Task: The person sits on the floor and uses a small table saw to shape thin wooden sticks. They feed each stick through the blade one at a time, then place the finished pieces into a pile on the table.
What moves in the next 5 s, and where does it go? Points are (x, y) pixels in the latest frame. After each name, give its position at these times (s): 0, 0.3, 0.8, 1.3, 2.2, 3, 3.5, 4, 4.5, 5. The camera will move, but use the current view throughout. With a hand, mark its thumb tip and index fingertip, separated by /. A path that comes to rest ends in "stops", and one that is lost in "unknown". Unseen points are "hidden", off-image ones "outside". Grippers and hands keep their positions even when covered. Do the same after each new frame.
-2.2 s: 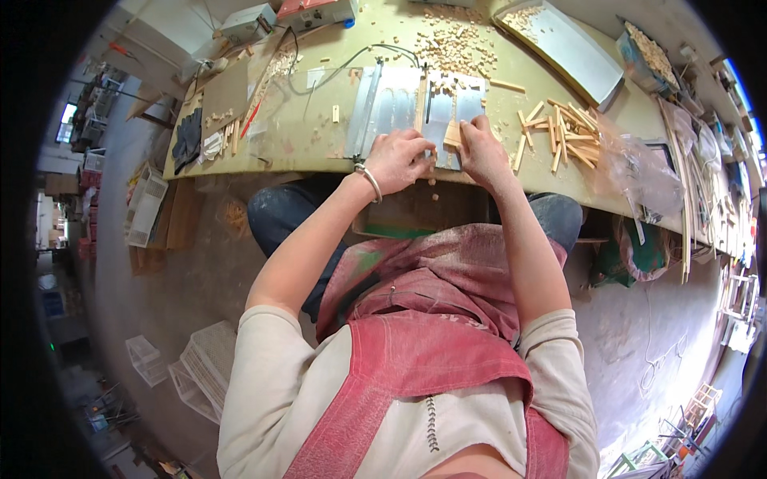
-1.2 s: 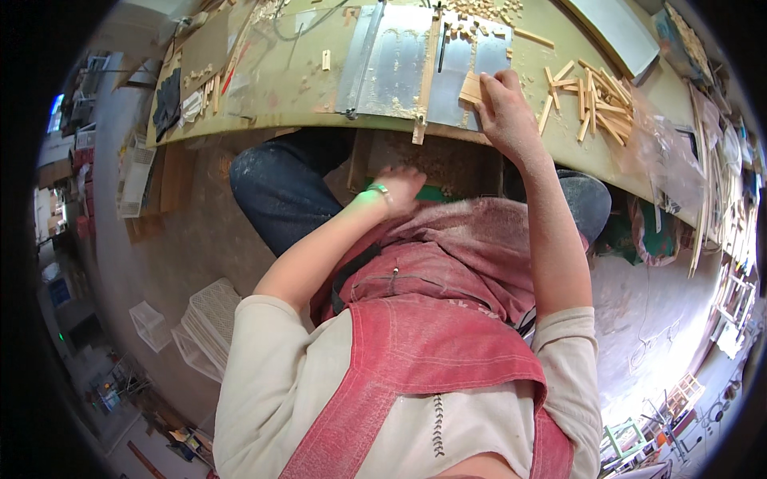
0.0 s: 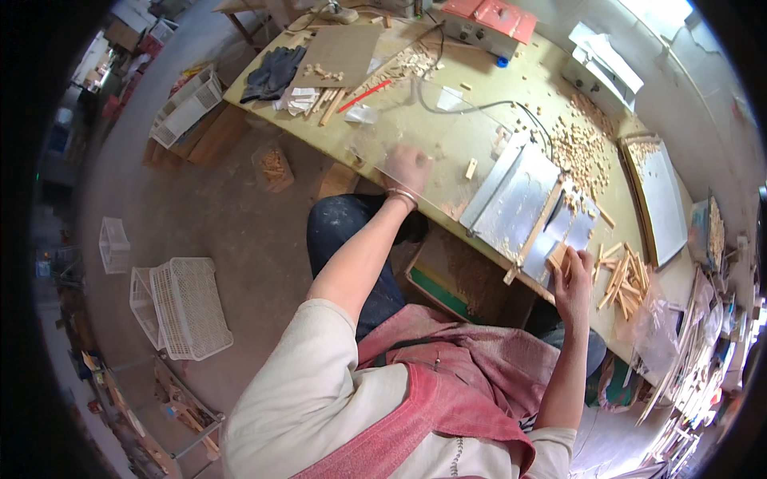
bundle of short wooden sticks: (557, 255) (559, 260) (560, 263) (562, 266) (530, 247) (534, 243) (539, 232) (547, 219) (548, 230) (534, 237)
left hand: (426, 163)/(421, 162) (428, 172)/(423, 169) (366, 202)/(359, 197) (339, 87)/(332, 86) (511, 240)/(523, 222) (516, 245)/(527, 225) (522, 234)/(532, 215) (531, 221)/(540, 202) (519, 244)/(530, 224) (519, 240)/(528, 220)
right hand: (559, 271)/(569, 250) (560, 276)/(569, 252) (560, 280)/(571, 255) (563, 283)/(572, 258) (537, 259)/(542, 242) (536, 261)/(547, 246) (541, 249)/(551, 233) (549, 236)/(559, 219) (548, 245)/(558, 234) (535, 253)/(545, 237)

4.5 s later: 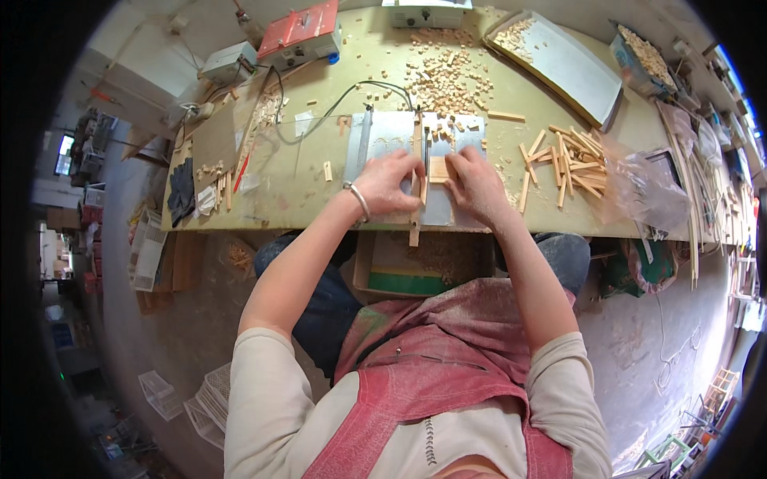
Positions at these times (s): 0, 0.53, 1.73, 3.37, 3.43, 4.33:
bundle of short wooden sticks: (439, 170) (429, 186) (440, 172) (427, 160) (428, 159) (425, 191)
left hand: (416, 201)/(417, 177) (415, 198)/(414, 174) (416, 206)/(416, 181) (419, 173)/(416, 148) (418, 171)/(416, 147) (417, 203)/(415, 178)
right hand: (449, 183)/(452, 167) (440, 198)/(439, 179) (446, 185)/(447, 166) (437, 172)/(438, 155) (437, 170)/(437, 151) (431, 201)/(431, 178)

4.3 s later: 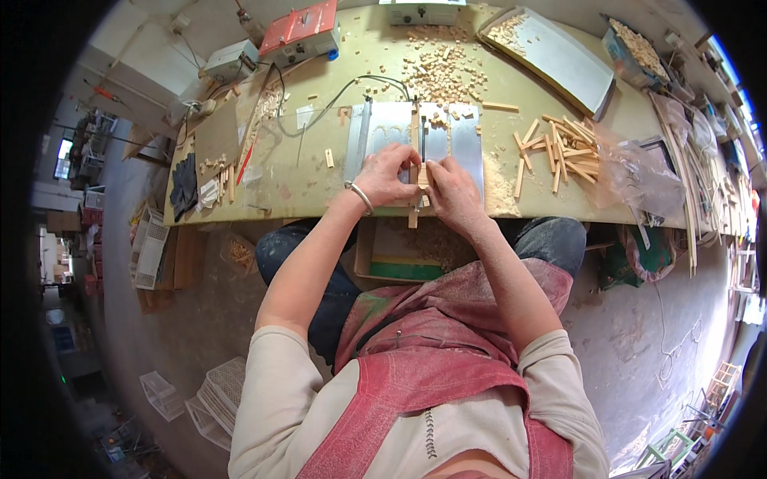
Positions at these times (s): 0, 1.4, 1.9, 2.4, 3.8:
bundle of short wooden sticks: (423, 177) (424, 176) (425, 164) (425, 149) (421, 177)
left hand: (416, 189)/(414, 165) (415, 186)/(412, 164) (415, 176)/(414, 153) (416, 160)/(413, 139) (414, 185)/(410, 163)
right hand: (430, 187)/(429, 165) (436, 186)/(430, 168) (435, 173)/(431, 157) (435, 161)/(431, 140) (429, 189)/(426, 167)

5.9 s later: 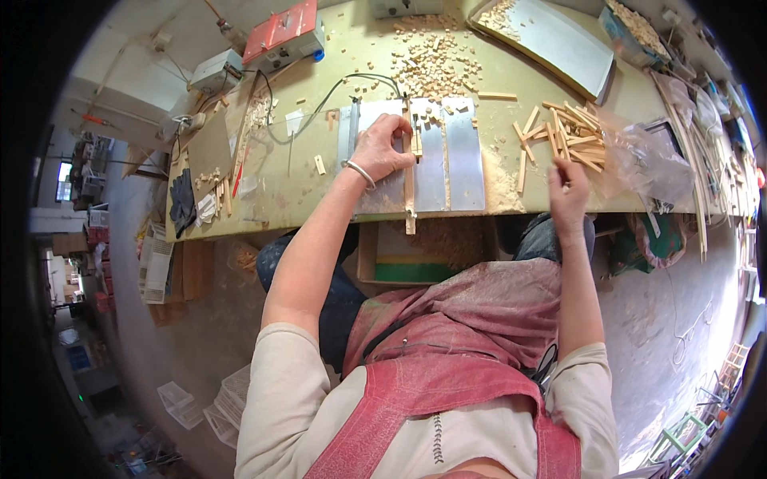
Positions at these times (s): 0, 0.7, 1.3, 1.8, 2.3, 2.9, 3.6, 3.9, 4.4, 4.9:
bundle of short wooden sticks: (417, 144) (417, 142) (417, 175) hidden hidden hidden hidden hidden hidden hidden
bundle of long wooden sticks: hidden hidden hidden hidden hidden hidden (526, 138) (528, 143) (532, 164) (531, 170)
left hand: (411, 157)/(407, 135) (413, 156)/(407, 133) (413, 191)/(407, 167) (419, 224)/(416, 220) (411, 268)/(413, 251) (431, 280)/(434, 266) stops
right hand: (551, 170)/(553, 161) (425, 161)/(429, 149) (432, 181)/(433, 176) (433, 239)/(435, 228) (564, 159)/(574, 157) (539, 151)/(552, 147) (524, 157)/(536, 150) (527, 159)/(534, 163) (534, 180)/(539, 178) (533, 171)/(542, 176)

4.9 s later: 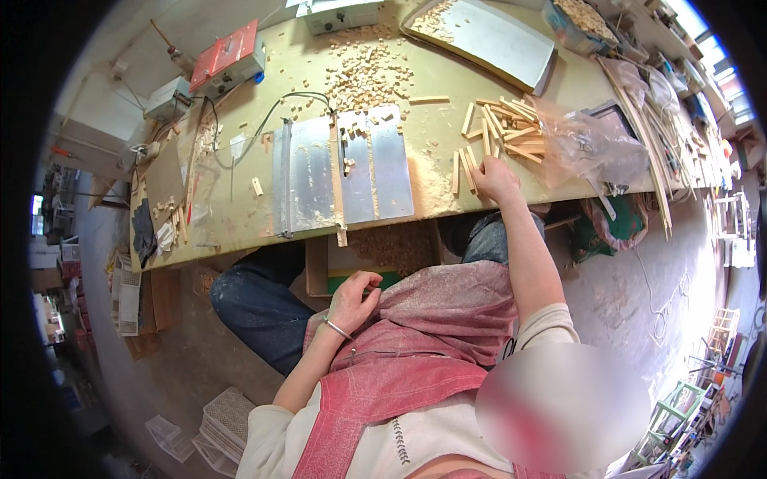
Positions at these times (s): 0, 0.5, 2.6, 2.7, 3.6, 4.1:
bundle of long wooden sticks: (469, 169) (469, 169) (460, 206) (459, 207) (374, 201) (374, 200)
right hand: (471, 170)/(482, 173) (499, 168)/(507, 170) (473, 200)/(446, 202) (472, 201)/(446, 202) (394, 179)/(402, 154) (387, 204)/(388, 173)

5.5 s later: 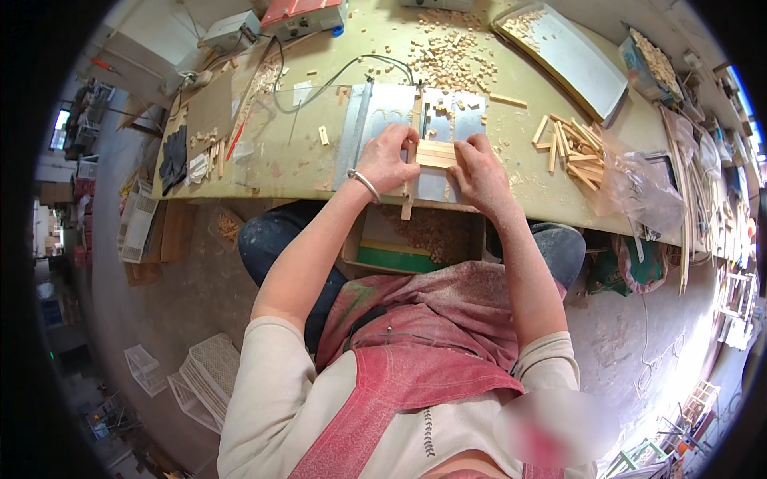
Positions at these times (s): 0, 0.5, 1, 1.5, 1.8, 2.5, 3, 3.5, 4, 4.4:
bundle of long wooden sticks: (436, 154) (438, 146) (439, 139) (441, 132) (442, 145) (433, 157) (434, 145) (435, 133) (436, 165) (429, 157)
left hand: (414, 163)/(413, 141) (416, 155)/(414, 132) (417, 148)/(415, 128) (417, 142)/(415, 122) (415, 163)/(412, 141) (412, 170)/(410, 144) (414, 155)/(413, 132) (416, 143)/(414, 121) (409, 182)/(408, 166) (411, 168)/(411, 144)
right hand: (453, 168)/(458, 148) (454, 160)/(459, 138) (454, 152)/(460, 131) (454, 144)/(459, 127) (456, 159)/(461, 139) (447, 172)/(451, 148) (447, 159)/(452, 140) (448, 146)/(453, 125) (447, 174)/(454, 160) (441, 169)/(448, 157)

